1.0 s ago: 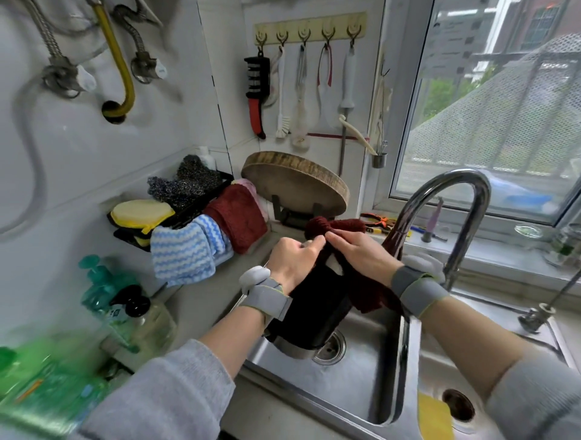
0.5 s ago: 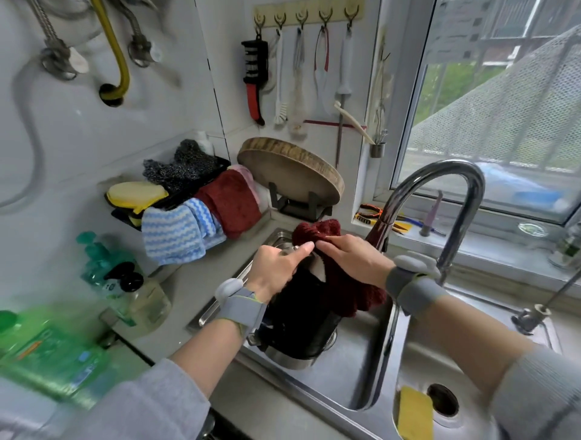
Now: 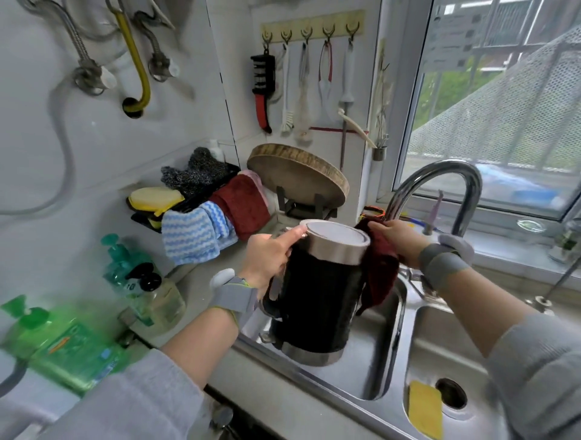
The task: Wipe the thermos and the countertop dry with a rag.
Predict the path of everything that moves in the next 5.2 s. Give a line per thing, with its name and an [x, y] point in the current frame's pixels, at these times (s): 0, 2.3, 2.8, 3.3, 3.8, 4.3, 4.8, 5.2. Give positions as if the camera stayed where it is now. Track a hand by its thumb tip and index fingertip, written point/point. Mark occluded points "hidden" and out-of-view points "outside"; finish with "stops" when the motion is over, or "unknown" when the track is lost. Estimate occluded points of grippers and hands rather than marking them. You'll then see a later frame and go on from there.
black and steel thermos: [320, 290] [474, 284] [481, 255] [457, 229] [448, 232] [428, 256] [431, 297] [418, 307]
dark red rag: [378, 263] [501, 364] [470, 342] [443, 324] [420, 337] [393, 365] [517, 337] [497, 311]
left hand: [304, 224]/[291, 251] [452, 220]/[430, 242] [401, 189]/[386, 218] [374, 197]/[380, 219] [403, 187]/[390, 223] [403, 211]/[401, 239] [458, 289]/[420, 289] [464, 337]/[419, 324]
right hand: [367, 223]/[365, 238] [544, 312]/[517, 308] unknown

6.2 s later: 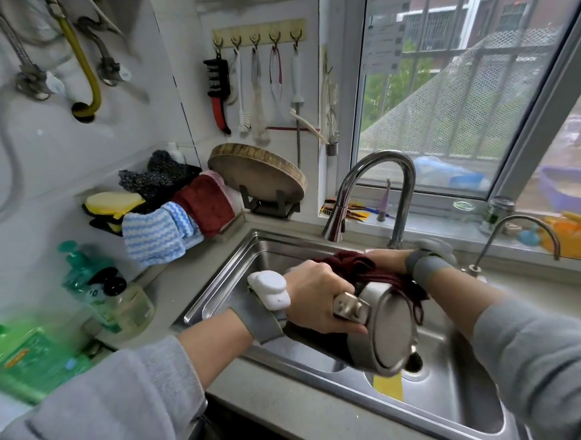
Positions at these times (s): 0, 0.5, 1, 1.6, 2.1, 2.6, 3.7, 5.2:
black and steel thermos: [352, 325] [364, 281] [458, 306] outside outside outside outside outside
dark red rag: [368, 271] [407, 326] [534, 364] outside outside outside outside [169, 383]
white spray bottle: outside outside outside outside outside outside outside [104, 399]
left hand: [367, 322]/[334, 302] [366, 243]/[351, 252] [523, 261]/[468, 271] outside outside outside outside [101, 353]/[77, 359]
right hand: [349, 262]/[350, 274] [419, 256]/[395, 257] outside/[549, 317] outside outside outside outside [148, 347]/[155, 352]

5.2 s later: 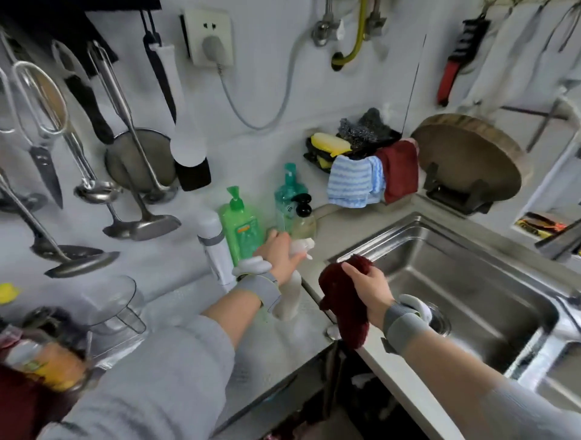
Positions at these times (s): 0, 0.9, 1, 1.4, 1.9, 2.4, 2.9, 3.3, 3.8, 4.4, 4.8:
dark red rag: [345, 298] [497, 344] outside outside outside outside outside outside outside outside outside
white spray bottle: [289, 283] [253, 266] stops
left hand: [306, 250]/[289, 246] [490, 343]/[481, 317] outside outside outside outside outside outside outside outside outside
right hand: [340, 263]/[341, 269] [509, 318]/[503, 321] outside outside outside outside outside outside outside outside outside

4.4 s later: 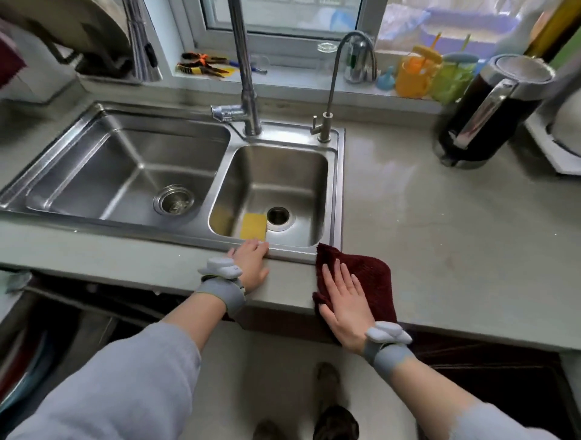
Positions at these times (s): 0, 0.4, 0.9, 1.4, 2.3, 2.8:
dark red rag: [359, 286] [315, 293] [241, 170] outside outside outside
left hand: [267, 264]/[267, 240] [218, 267]/[222, 235] [209, 113]/[213, 116] outside outside outside
right hand: [322, 305]/[328, 261] [292, 284]/[278, 272] [243, 121]/[235, 124] [236, 35]/[234, 26] outside outside

